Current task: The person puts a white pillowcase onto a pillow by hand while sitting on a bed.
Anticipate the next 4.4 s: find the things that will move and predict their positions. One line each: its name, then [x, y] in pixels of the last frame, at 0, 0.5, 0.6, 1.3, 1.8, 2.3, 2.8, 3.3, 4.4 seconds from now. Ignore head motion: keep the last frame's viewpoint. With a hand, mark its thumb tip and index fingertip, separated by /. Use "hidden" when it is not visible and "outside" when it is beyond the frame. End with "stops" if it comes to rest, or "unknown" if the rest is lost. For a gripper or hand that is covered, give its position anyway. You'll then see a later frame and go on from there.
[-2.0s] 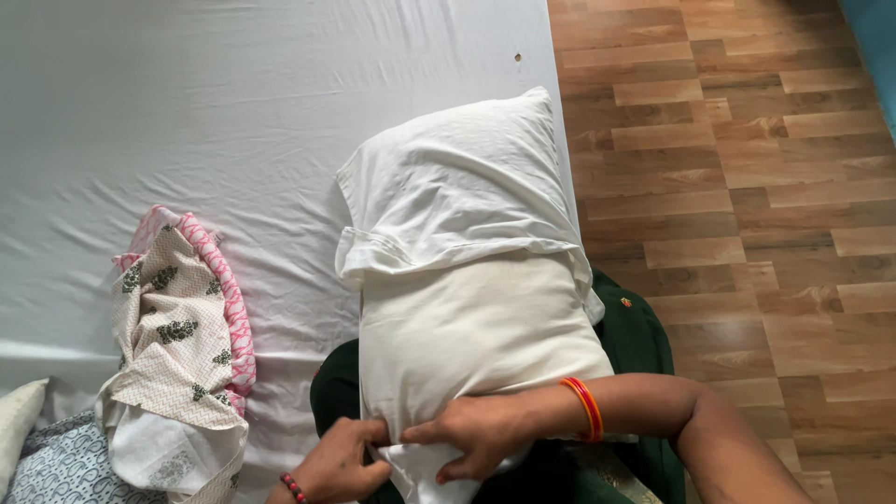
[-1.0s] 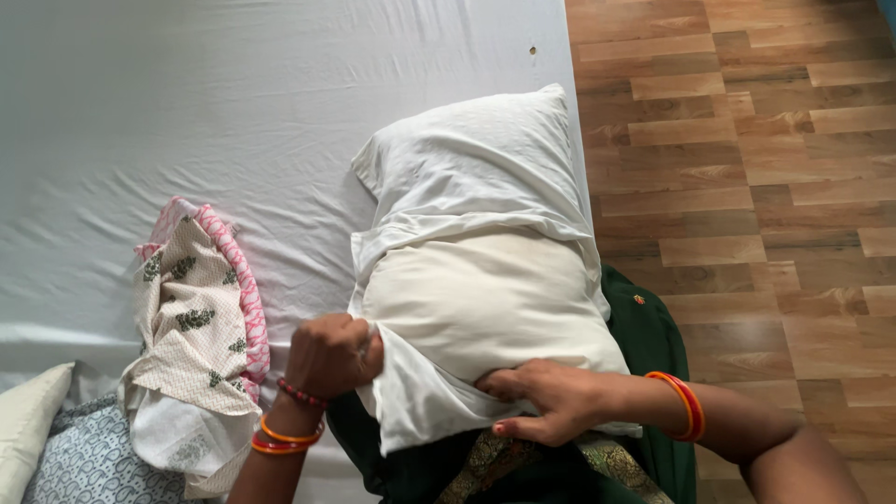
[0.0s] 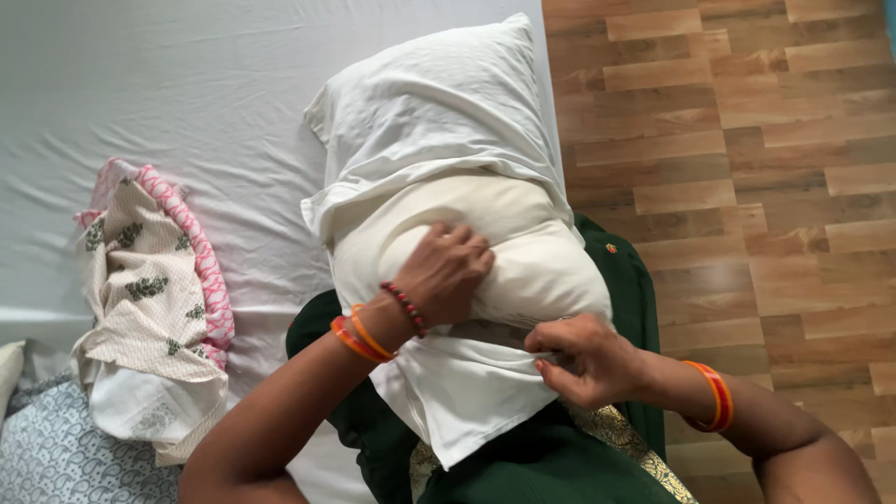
white pillowcase: [445, 165] [451, 168] [448, 170] [465, 191] [463, 205] [478, 224] [476, 238] [466, 227] [465, 243]
cream pillow: [459, 221] [459, 219] [458, 221] [472, 241] [448, 248] [414, 247] [430, 233] hidden hidden
left hand: [469, 292]/[477, 271] [453, 318]/[471, 279] [477, 338]/[513, 279] [372, 393]/[373, 365] [432, 429]/[402, 370] [359, 320]/[357, 311] [326, 254]/[346, 259] [351, 205]/[336, 204] [300, 279]/[296, 270]
right hand: [543, 368]/[536, 358] [578, 375]/[589, 360] [582, 373]/[590, 358] [544, 305]/[575, 290] [549, 223]/[559, 217] [556, 155]/[566, 151] [475, 283]/[467, 231] [466, 270]/[459, 230] [620, 186]/[623, 172]

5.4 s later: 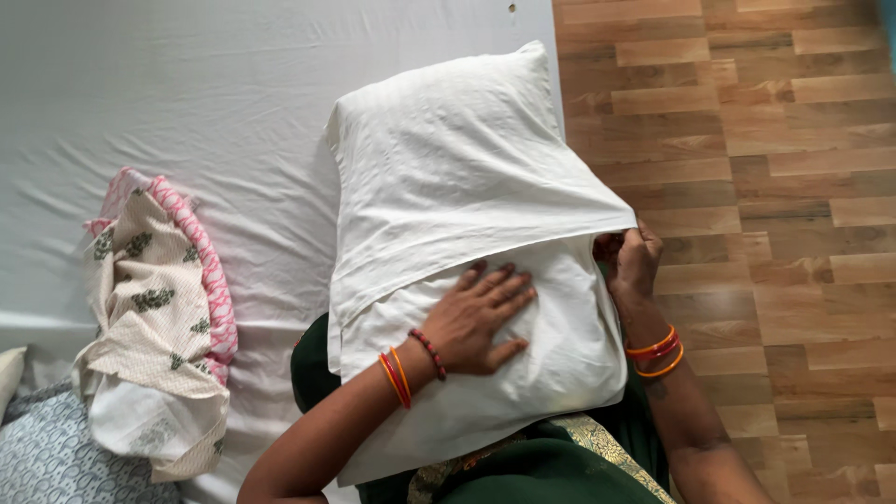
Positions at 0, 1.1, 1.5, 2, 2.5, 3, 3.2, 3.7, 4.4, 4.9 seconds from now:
white pillowcase: [469, 259] [463, 258] [462, 249] [453, 250] [441, 260] [453, 265] [459, 266] [461, 297] [470, 319] [466, 266]
left hand: [524, 341]/[529, 287] [550, 293]/[553, 279] [553, 259]/[547, 249] [512, 240]/[512, 241] [415, 277]/[419, 241] [337, 279]/[339, 257] [323, 309]/[327, 280] [323, 389]/[325, 381] [515, 390]/[506, 327] [404, 347]/[359, 313]
right hand: [625, 222]/[612, 221] [624, 252]/[616, 240] [617, 245]/[612, 231] [590, 263]/[588, 249] [544, 261]/[548, 239] [568, 238]/[570, 230] [609, 258]/[600, 235] [601, 313]/[594, 299] [491, 346]/[480, 290] [575, 268]/[570, 266]

